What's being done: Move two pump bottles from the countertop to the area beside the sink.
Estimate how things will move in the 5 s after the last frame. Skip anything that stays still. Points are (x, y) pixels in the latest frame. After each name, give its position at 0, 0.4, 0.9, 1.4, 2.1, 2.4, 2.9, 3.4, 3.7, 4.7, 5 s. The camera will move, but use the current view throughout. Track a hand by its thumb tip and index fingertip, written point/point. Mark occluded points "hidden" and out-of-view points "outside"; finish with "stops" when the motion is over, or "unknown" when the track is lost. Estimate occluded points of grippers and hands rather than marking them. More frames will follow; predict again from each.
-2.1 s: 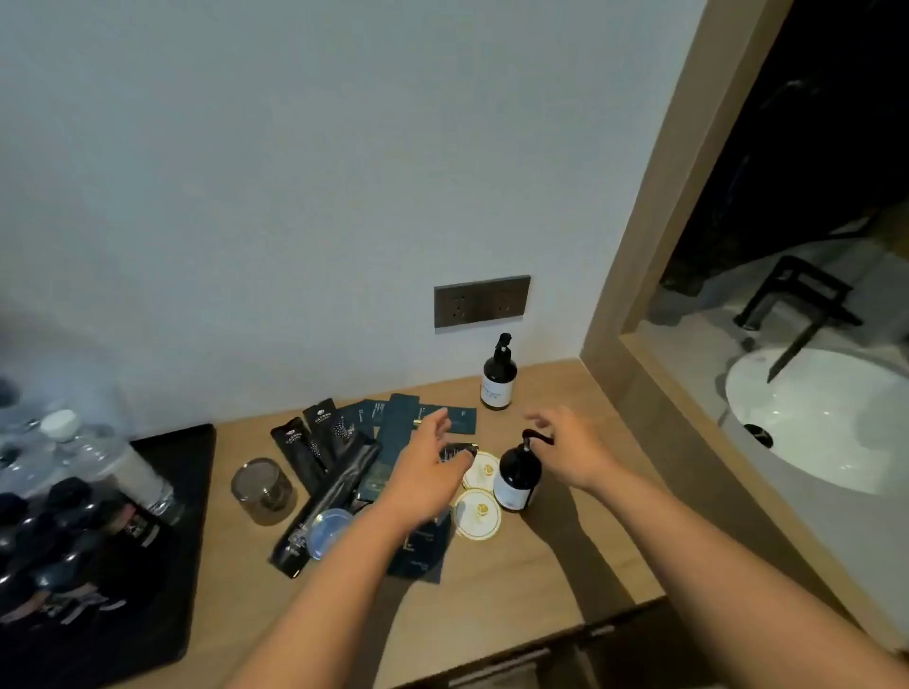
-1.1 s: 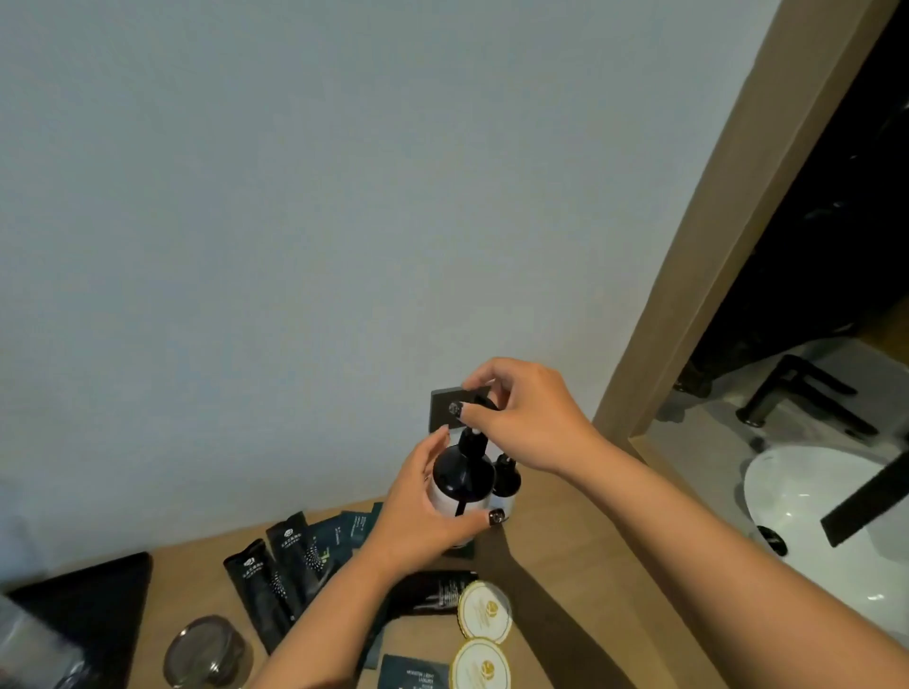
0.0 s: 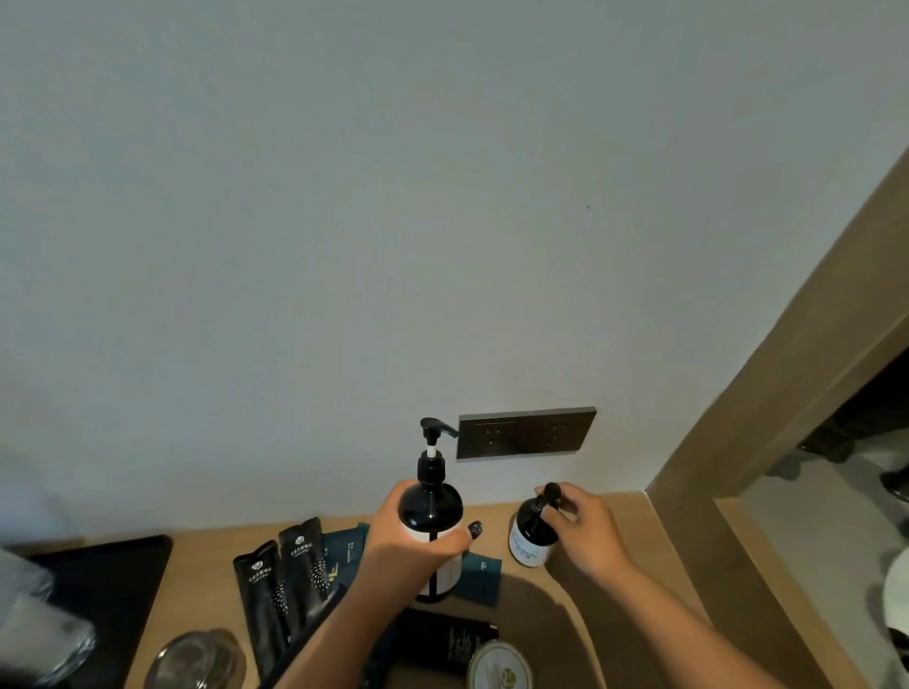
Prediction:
dark pump bottle with white label: (430, 528) (414, 556) (416, 633) outside outside hidden hidden outside outside outside (858, 532)
amber pump bottle with white label: (534, 531) (537, 522) (508, 563) outside outside hidden hidden outside outside outside outside
left hand: (468, 534)/(448, 498) (460, 549)/(440, 523) (427, 614)/(454, 579) outside outside unknown
right hand: (546, 511)/(535, 492) (561, 480)/(547, 477) (529, 465)/(504, 470) (493, 643)/(568, 550) outside unknown

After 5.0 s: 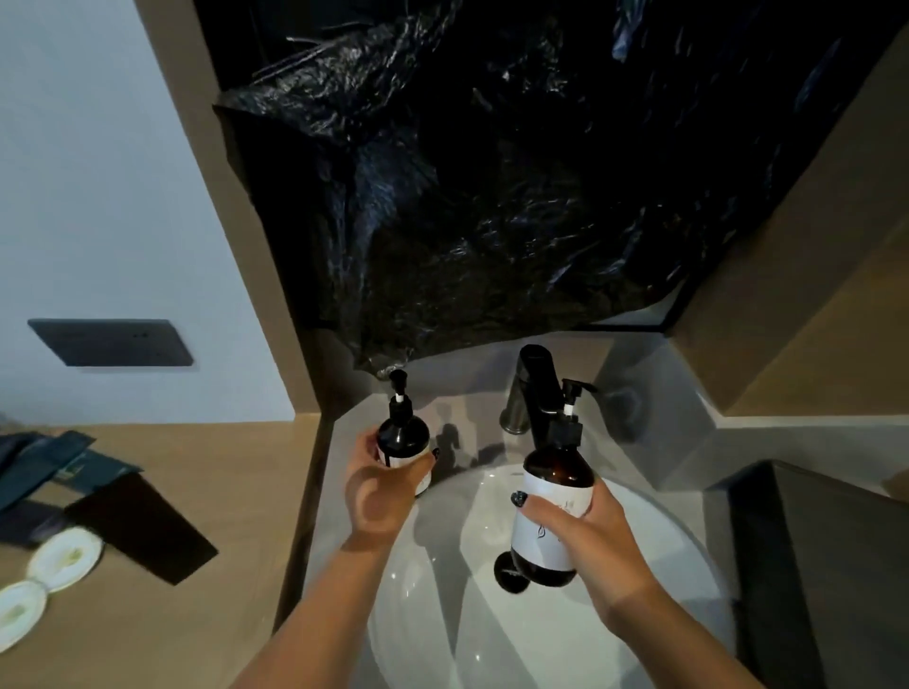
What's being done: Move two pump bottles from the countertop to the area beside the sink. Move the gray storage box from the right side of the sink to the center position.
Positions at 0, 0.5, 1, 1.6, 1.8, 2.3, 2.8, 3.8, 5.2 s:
dark pump bottle with white label: (403, 446) (399, 407) stops
amber pump bottle with white label: (552, 509) (511, 499) (579, 504) (641, 414) (620, 409) (609, 404) stops
left hand: (435, 457)/(396, 428) (427, 416)/(384, 389) (439, 434)/(393, 403) (574, 452)/(528, 390) (570, 447)/(524, 386) (566, 449)/(518, 388) (595, 460)/(546, 388) outside/(824, 592) outside
right hand: (519, 502)/(541, 469) (479, 509)/(494, 466) (544, 506)/(569, 464) (607, 424)/(641, 393) (591, 417)/(621, 390) (583, 420)/(609, 390) (615, 447)/(655, 404) outside outside

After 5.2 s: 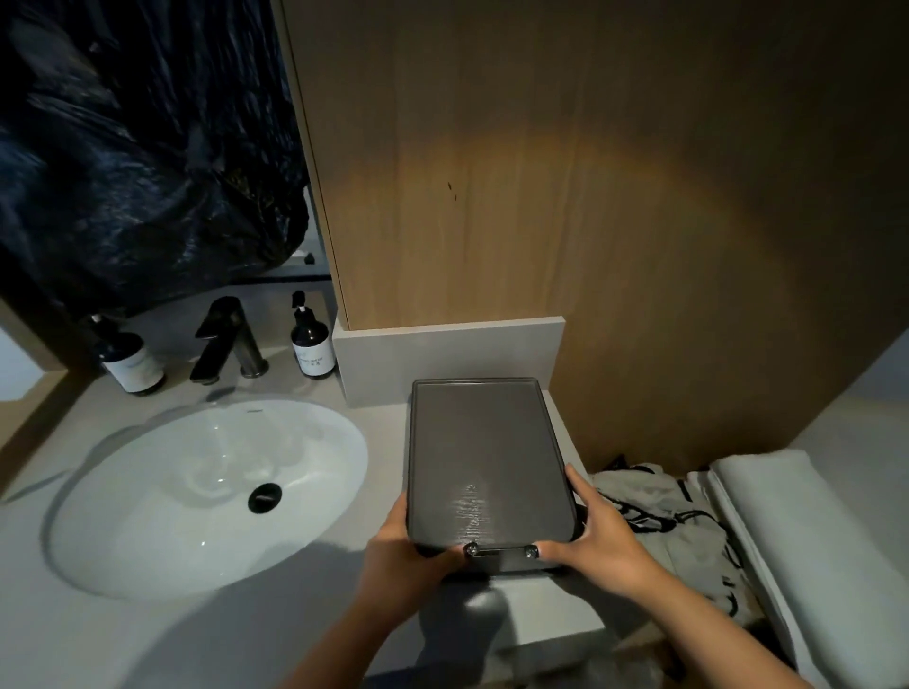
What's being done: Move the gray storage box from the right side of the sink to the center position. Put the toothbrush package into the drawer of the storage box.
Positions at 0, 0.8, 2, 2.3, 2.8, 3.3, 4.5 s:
gray storage box: (487, 466) (478, 445) (495, 430) (495, 430) (495, 430) (495, 430) hidden
left hand: (464, 559)/(442, 500) (483, 525)/(458, 468) (322, 540)/(290, 480) (120, 625)/(99, 541) outside outside outside
right hand: (536, 552)/(557, 459) (532, 508)/(549, 423) (411, 502)/(405, 450) (254, 548)/(264, 479) outside outside outside

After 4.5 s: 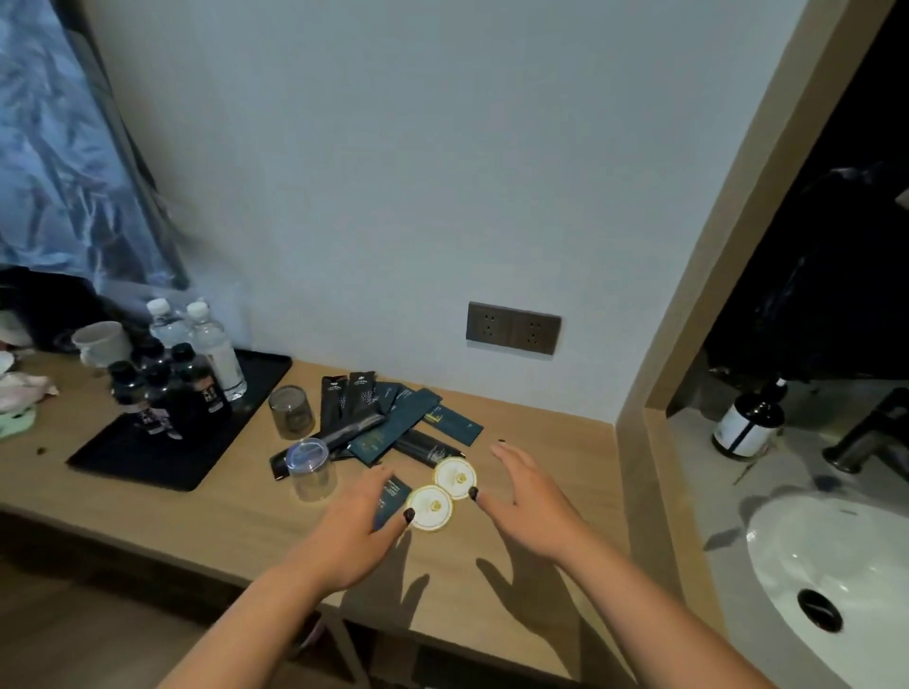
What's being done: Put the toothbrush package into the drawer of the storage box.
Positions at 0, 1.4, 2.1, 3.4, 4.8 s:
black toothbrush package: (334, 442) (343, 400) (346, 403) (327, 351) (309, 366)
black toothbrush package: (423, 448) (423, 448) (423, 448) (417, 446) (435, 406)
left hand: (408, 511)/(395, 458) (339, 417)/(344, 393) (342, 430)/(355, 402) (338, 359)/(346, 350) (328, 372)/(322, 333)
right hand: (475, 485)/(489, 436) (391, 419)/(403, 397) (372, 439)/(401, 423) (419, 425)/(424, 417) (409, 388)/(410, 387)

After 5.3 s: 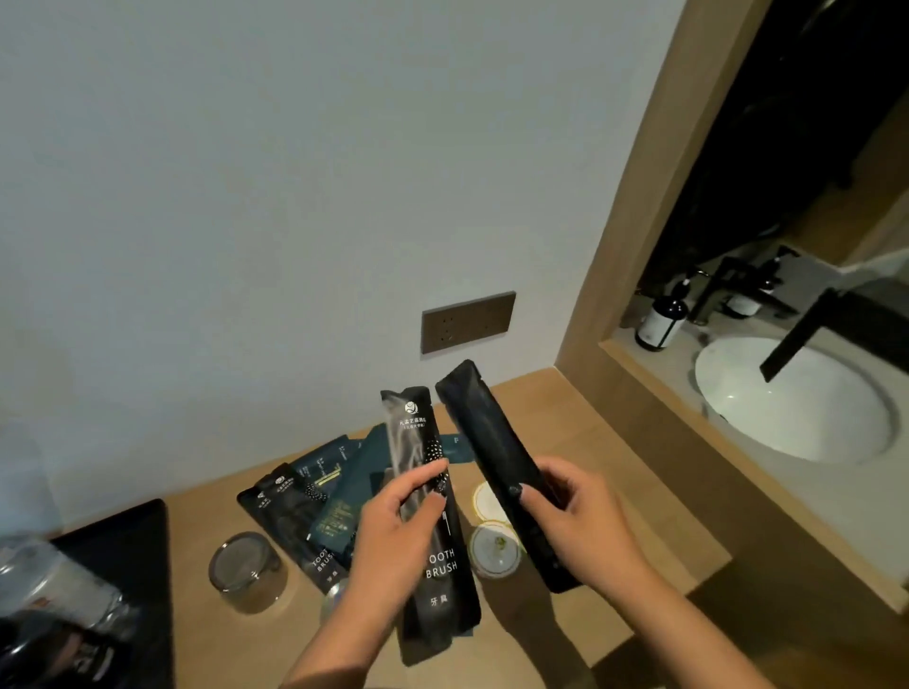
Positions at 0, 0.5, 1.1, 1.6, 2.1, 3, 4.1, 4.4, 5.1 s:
black toothbrush package: (429, 523) (742, 668) outside outside outside outside outside outside outside
black toothbrush package: (508, 473) (777, 610) outside outside outside outside outside outside outside
left hand: (446, 491)/(458, 457) (730, 589)/(754, 594) outside outside outside outside outside outside outside
right hand: (520, 488)/(507, 470) (787, 677)/(765, 617) outside outside outside outside outside outside outside

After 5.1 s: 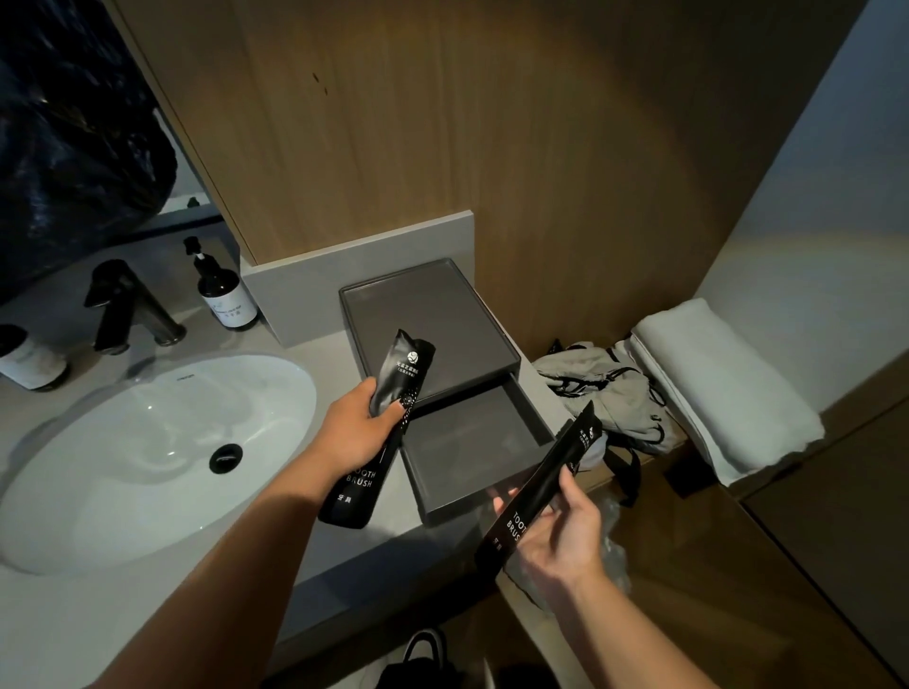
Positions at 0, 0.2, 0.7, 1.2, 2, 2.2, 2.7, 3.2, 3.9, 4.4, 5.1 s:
black toothbrush package: (379, 429) (380, 429) (387, 434) (363, 495) (304, 493) (303, 500) (395, 480) (521, 443) (506, 467) (481, 462) (475, 465)
black toothbrush package: (540, 489) (555, 501) (589, 555) (557, 526) (428, 473) (428, 473) (449, 485) stops
left hand: (401, 402)/(398, 391) (402, 399)/(398, 386) (403, 403)/(395, 400) (351, 452)/(361, 442) (307, 454)/(324, 445) (308, 458)/(328, 450) (362, 462)/(376, 454) (473, 440)/(466, 415) (436, 502)/(407, 461) (437, 513)/(413, 471) (442, 514)/(417, 469)
right hand: (551, 452)/(525, 480) (558, 479)/(536, 488) (584, 518)/(562, 516) (530, 466)/(519, 473) (449, 437)/(431, 440) (450, 438)/(436, 438) (461, 405)/(459, 408) (532, 449)/(519, 446) (509, 468)/(502, 466) (494, 455)/(477, 446) (494, 446)/(491, 448)

